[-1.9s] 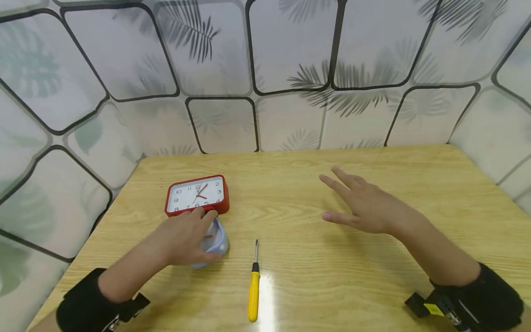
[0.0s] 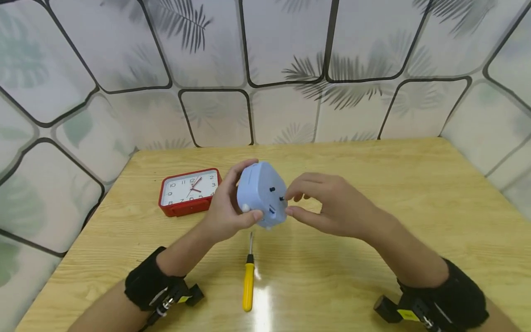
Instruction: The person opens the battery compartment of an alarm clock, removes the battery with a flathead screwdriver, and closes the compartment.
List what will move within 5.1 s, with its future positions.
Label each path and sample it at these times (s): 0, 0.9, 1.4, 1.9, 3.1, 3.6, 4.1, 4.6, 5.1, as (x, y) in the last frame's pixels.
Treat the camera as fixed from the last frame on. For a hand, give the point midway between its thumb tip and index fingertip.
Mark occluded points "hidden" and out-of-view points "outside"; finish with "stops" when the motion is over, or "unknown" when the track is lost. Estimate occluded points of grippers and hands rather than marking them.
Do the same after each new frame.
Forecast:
light blue alarm clock: (262, 195) (268, 192) (280, 201) (286, 212) (292, 217) (291, 215) (289, 220) stops
light blue battery cover: (267, 208) (270, 206) (280, 214) (288, 220) (291, 224) (290, 224) (288, 228) stops
left hand: (261, 182) (262, 185) (272, 198) (276, 209) (274, 228) (269, 228) (266, 227) stops
right hand: (286, 207) (281, 209) (284, 214) (290, 220) (296, 219) (294, 223) stops

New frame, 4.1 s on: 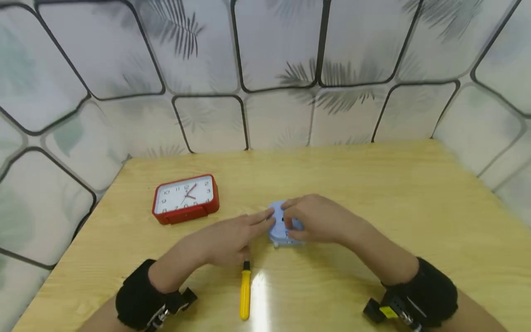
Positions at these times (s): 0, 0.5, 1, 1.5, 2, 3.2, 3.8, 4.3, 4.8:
right hand: (288, 231) (289, 230) (288, 228) (288, 231) (283, 244) stops

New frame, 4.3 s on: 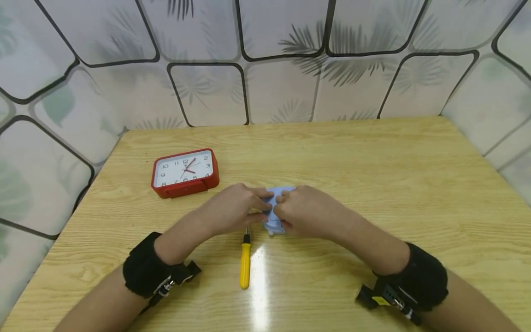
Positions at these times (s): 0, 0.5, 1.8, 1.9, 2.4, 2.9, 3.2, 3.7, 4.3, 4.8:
light blue battery cover: (276, 218) (277, 216) (277, 210) (277, 211) (277, 210) (277, 210) (281, 207) (292, 193) (316, 176) (332, 172)
right hand: (284, 220) (284, 219) (283, 215) (283, 215) (283, 210) (284, 209) (287, 205) (298, 195) (321, 178) (334, 171)

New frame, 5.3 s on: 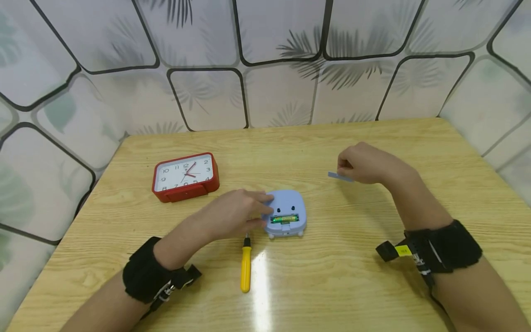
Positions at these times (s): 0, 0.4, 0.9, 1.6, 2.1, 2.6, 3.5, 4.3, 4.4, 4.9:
yellow-handled screwdriver: (246, 255) (246, 255) (246, 255) (246, 255) (246, 255) (246, 255) (246, 255) (246, 255) (241, 254) (225, 250)
light blue battery cover: (339, 176) (344, 176) (349, 181) (350, 183) (350, 186) (350, 185) stops
left hand: (269, 220) (269, 220) (270, 220) (270, 219) (269, 220) (269, 220) (265, 208) (246, 234) (245, 231) (247, 225)
right hand: (340, 174) (350, 172) (355, 177) (350, 184) (348, 185) (313, 192) (294, 210) stops

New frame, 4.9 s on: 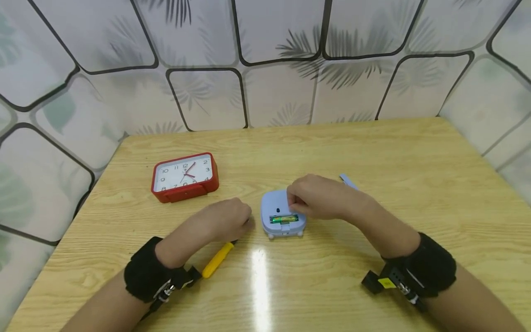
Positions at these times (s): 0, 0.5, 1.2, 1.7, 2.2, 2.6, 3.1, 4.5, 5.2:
yellow-handled screwdriver: (224, 251) (214, 242) (213, 238) (242, 205) (250, 199) (257, 193) (269, 184) (289, 171) (299, 178)
left hand: (246, 226) (250, 215) (253, 209) (256, 210) (261, 206) (265, 201) (262, 196) (257, 174) (264, 199)
right hand: (294, 209) (293, 210) (294, 209) (294, 209) (293, 209) (293, 208) (278, 198) (290, 177) (299, 180)

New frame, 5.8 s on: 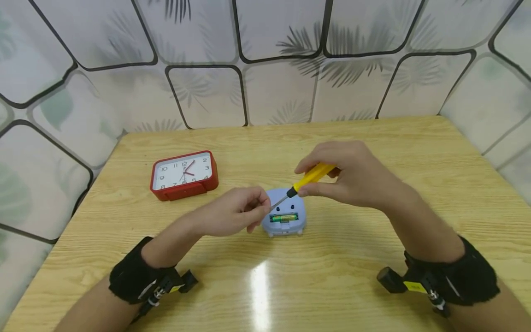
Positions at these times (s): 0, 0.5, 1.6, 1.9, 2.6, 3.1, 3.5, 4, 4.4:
yellow-handled screwdriver: (302, 184) (304, 178) (320, 193) (319, 193) (314, 207) (319, 192) (301, 186) (298, 186) (296, 180)
left hand: (269, 214) (272, 224) unknown
right hand: (298, 184) (292, 171) (314, 198) (317, 199) (320, 205) (301, 185) (288, 187) (283, 177) (284, 168)

